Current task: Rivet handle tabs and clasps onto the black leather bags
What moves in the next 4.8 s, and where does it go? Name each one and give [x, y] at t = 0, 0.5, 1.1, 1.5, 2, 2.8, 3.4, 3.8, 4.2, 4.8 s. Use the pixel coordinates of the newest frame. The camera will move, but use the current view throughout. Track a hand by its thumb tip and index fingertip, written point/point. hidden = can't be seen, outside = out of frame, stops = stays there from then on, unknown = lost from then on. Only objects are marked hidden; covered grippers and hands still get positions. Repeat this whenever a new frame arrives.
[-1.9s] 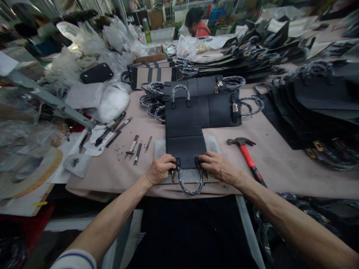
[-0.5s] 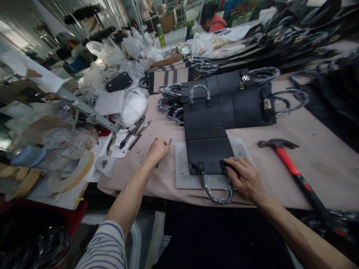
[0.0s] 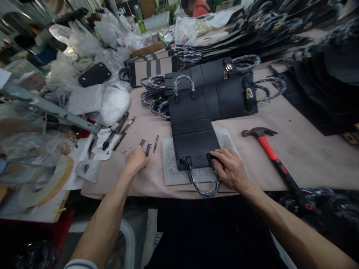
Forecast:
flat steel punch chisel: [147, 152] [162, 144] [187, 147] [190, 148] [192, 148] [183, 148] [183, 148] [188, 149] [190, 149] [192, 150]
left hand: [146, 160]/[145, 160] [167, 148]/[162, 146] [194, 153]/[189, 149] [195, 155]/[192, 151] [197, 154]/[193, 150] [187, 152]/[180, 147] [186, 152]/[182, 149] [192, 153]/[189, 150] [193, 153]/[191, 151] [194, 155]/[195, 152]

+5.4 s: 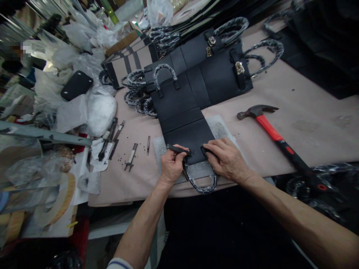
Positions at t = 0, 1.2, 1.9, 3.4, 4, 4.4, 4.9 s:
flat steel punch chisel: [178, 149] [184, 148] [187, 147] [185, 153] [180, 155] [173, 151] [182, 152]
claw hammer with red and black handle: [280, 139] [277, 151] [333, 150] [276, 145] stops
right hand: [208, 152]/[202, 147] [262, 148]/[268, 147] [261, 177]/[263, 177] [205, 153]/[201, 145] stops

